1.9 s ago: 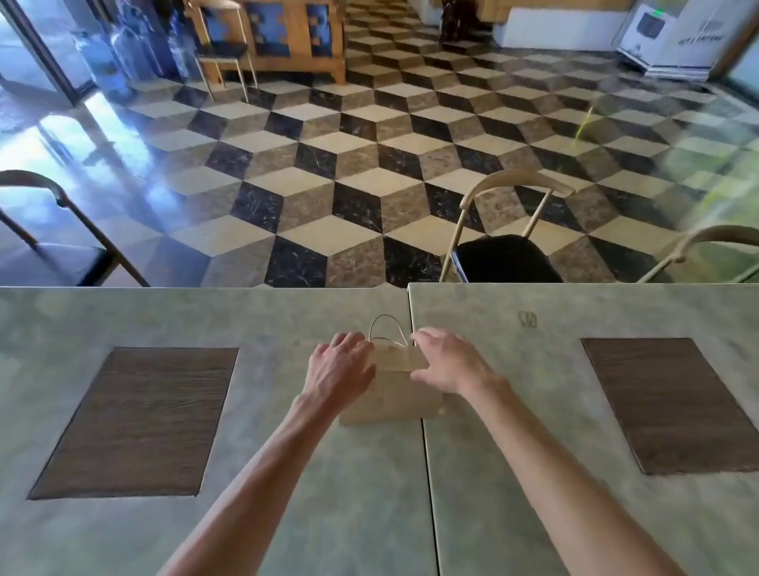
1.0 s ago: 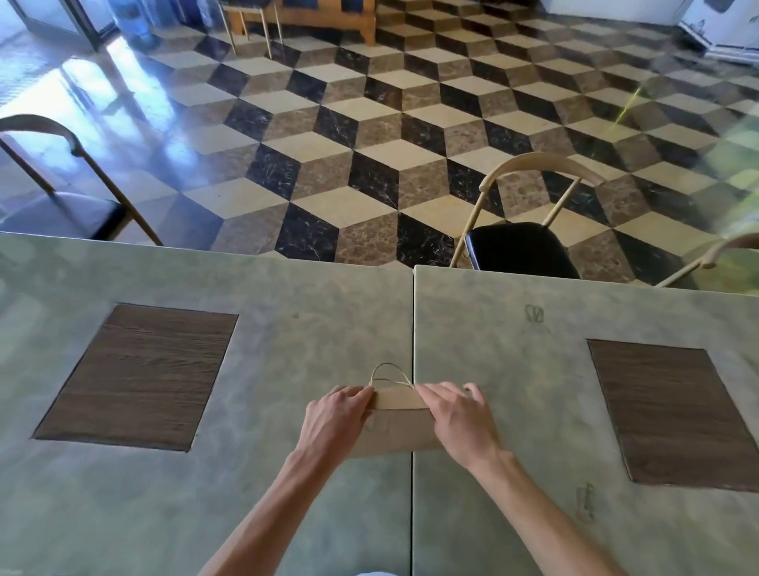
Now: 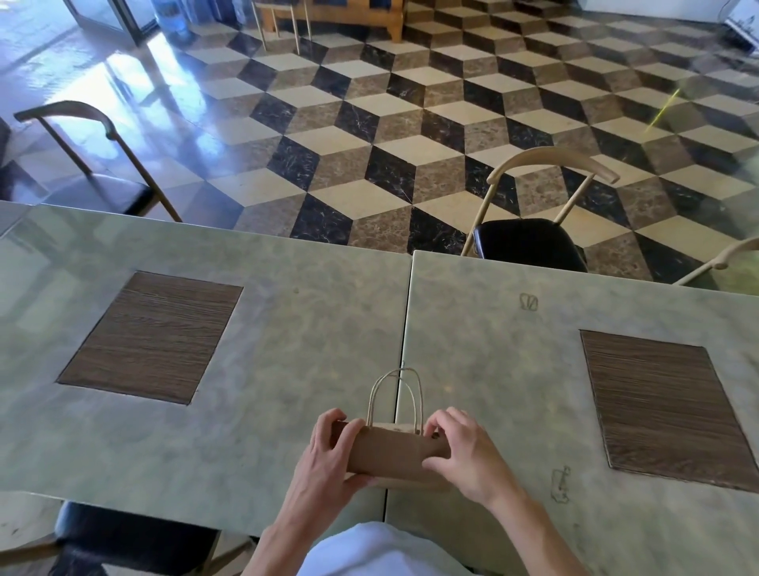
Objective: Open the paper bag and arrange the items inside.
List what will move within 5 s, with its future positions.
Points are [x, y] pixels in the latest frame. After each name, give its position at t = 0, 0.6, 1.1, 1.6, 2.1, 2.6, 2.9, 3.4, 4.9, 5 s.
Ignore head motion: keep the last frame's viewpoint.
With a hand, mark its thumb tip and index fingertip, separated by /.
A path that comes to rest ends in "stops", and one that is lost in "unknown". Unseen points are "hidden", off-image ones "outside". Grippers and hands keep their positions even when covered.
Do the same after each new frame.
brown paper bag with handles: [393, 455] [389, 449] [388, 448] [392, 443] [405, 427] [396, 426] [397, 429] [396, 425] [393, 390] [394, 386]
left hand: [376, 481]/[364, 426] [350, 438]/[349, 449] [320, 461]/[354, 432] [325, 459]/[351, 414] [322, 462]/[339, 420] [310, 465]/[326, 448] [334, 428]/[339, 421] [353, 440]/[356, 441] unknown
right hand: [421, 464]/[427, 437] [434, 463]/[438, 469] [427, 470]/[435, 469] [452, 448]/[440, 447] [480, 436]/[465, 417] [486, 443]/[474, 446] [460, 432]/[449, 430] [432, 428]/[426, 425] [426, 404]/[425, 399] [425, 401]/[424, 394]

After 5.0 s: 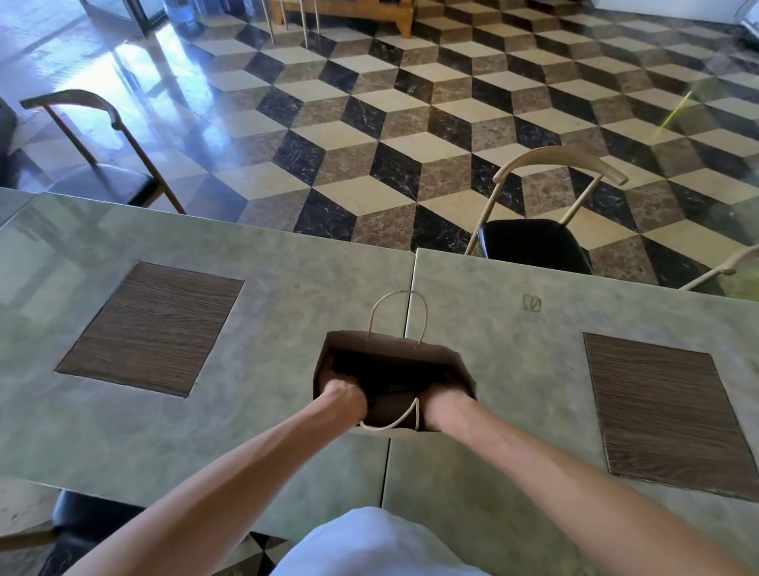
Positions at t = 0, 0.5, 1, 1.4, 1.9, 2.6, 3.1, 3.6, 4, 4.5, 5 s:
brown paper bag with handles: [393, 385] [393, 380] [395, 374] [394, 364] [394, 361] [399, 328] [400, 320] [397, 321] stops
paper cup with black lid: hidden hidden hidden hidden [395, 400] [395, 400] [395, 400] [395, 400] [395, 400] [397, 389] [393, 377]

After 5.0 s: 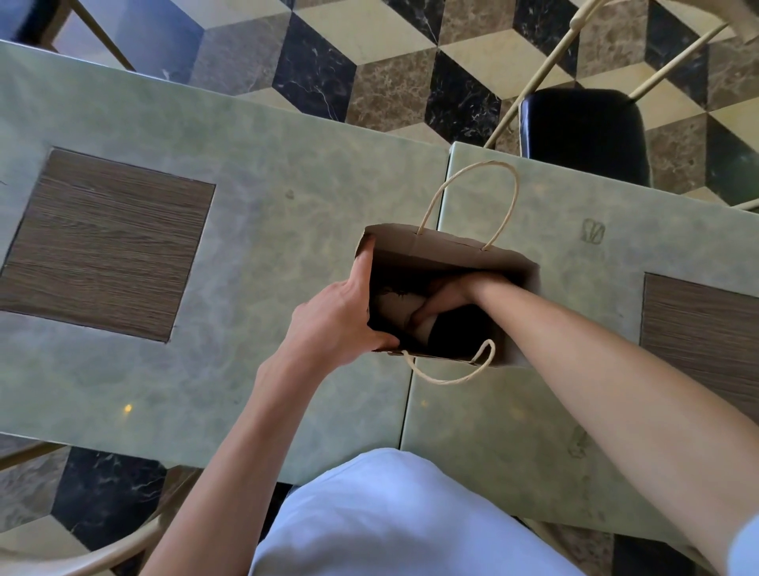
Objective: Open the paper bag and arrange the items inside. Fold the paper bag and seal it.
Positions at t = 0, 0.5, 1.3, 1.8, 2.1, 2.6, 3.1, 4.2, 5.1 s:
brown paper bag with handles: [444, 297] [448, 299] [448, 297] [450, 299] [451, 299] [456, 306] [463, 308] [448, 316] [435, 344]
paper cup with black lid: [413, 315] [436, 323] [424, 315] [430, 323] [430, 323] [430, 323] [430, 323] hidden hidden
left hand: [396, 335]/[369, 234] [389, 335]/[369, 234] [392, 341]/[375, 241] [394, 343]/[375, 243] [396, 344]/[378, 238] [391, 346]/[384, 239] [410, 325]/[402, 246] [400, 318]/[399, 305] [373, 300]/[362, 320]
right hand: [407, 325]/[418, 299] [409, 317]/[431, 312] [419, 289]/[427, 309] [483, 298]/[479, 314] [526, 305]/[529, 280] [520, 348]/[538, 280] [534, 336]/[535, 300] [491, 341]/[491, 328] [495, 330]/[507, 342]

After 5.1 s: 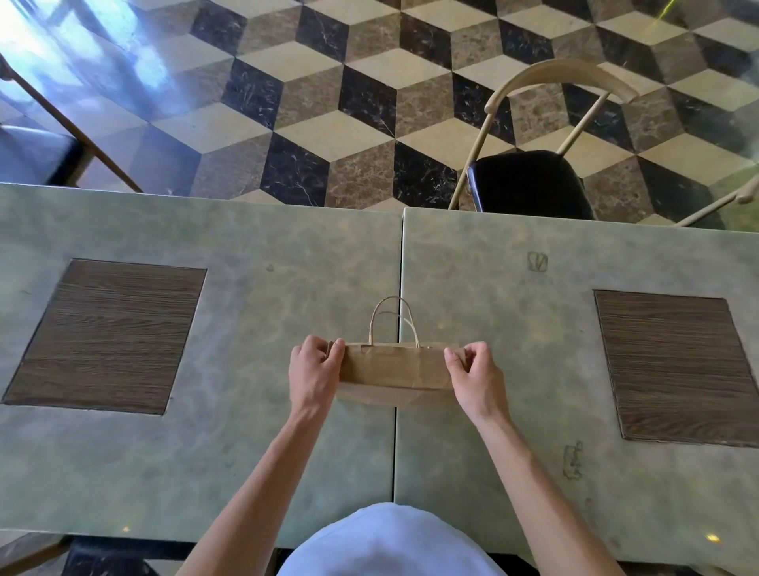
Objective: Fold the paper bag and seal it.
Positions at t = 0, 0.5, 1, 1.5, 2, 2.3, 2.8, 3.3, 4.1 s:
left hand: [337, 340]/[330, 359] [385, 395]/[381, 350] [383, 384]/[388, 341] [387, 355]/[373, 355] [382, 345]/[369, 348] [381, 347]/[369, 319] [348, 345]/[321, 345] [342, 345]/[328, 373] [374, 384]/[341, 378]
right hand: [449, 352]/[461, 362] [404, 396]/[411, 357] [406, 388]/[402, 351] [401, 354]/[406, 359] [402, 341]/[409, 356] [396, 346]/[403, 333] [409, 351]/[458, 338] [433, 349]/[447, 366] [413, 399]/[437, 354]

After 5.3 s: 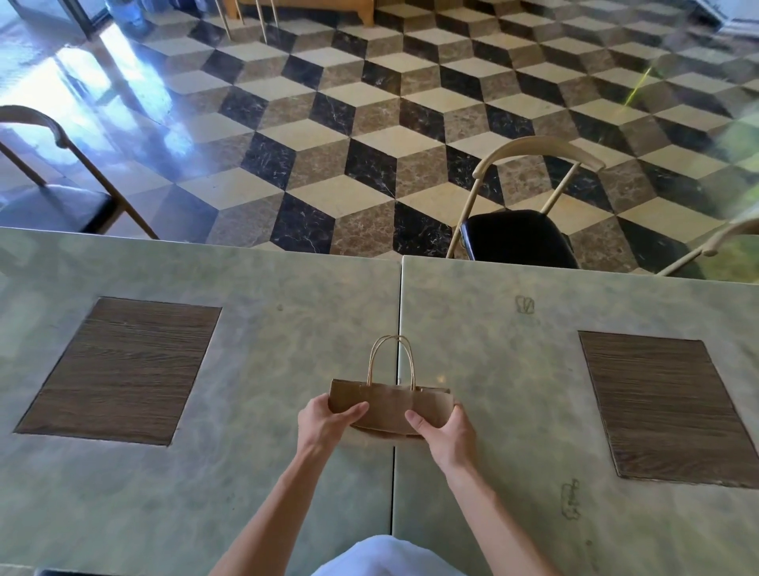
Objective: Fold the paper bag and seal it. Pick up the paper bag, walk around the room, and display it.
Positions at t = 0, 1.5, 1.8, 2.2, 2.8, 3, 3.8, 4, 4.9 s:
brown paper bag with handles: [390, 410] [449, 231] [486, 110] outside outside outside hidden hidden hidden
left hand: [368, 407]/[354, 406] [343, 114]/[358, 151] outside outside unknown
right hand: [406, 414]/[434, 417] [578, 123]/[580, 191] outside/[620, 30] outside unknown

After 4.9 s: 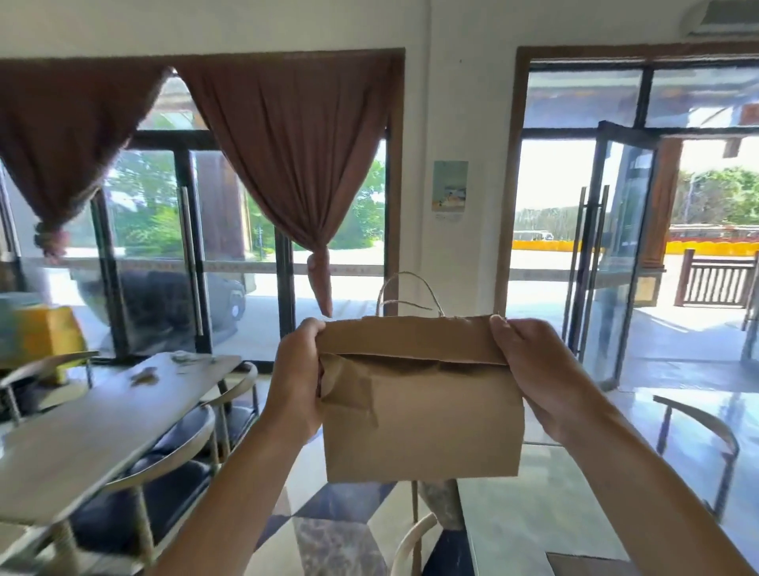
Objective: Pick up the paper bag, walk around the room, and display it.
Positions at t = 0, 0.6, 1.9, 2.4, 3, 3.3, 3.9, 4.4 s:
brown paper bag with handles: [421, 398] [307, 352] [325, 282] [347, 273] [399, 268] [424, 267] [461, 273] [471, 278]
left hand: [320, 320]/[345, 327] [235, 294]/[252, 301] [298, 256]/[304, 259] [329, 254]/[333, 256] [385, 252]/[389, 255] [412, 252]/[414, 255] [457, 260]/[457, 264] [477, 265]/[475, 267]
right hand: [494, 313]/[472, 343] [368, 293]/[356, 319] [352, 257]/[347, 270] [369, 256]/[366, 265] [417, 254]/[415, 262] [442, 254]/[442, 264] [474, 260]/[478, 270] [482, 269]/[482, 277]

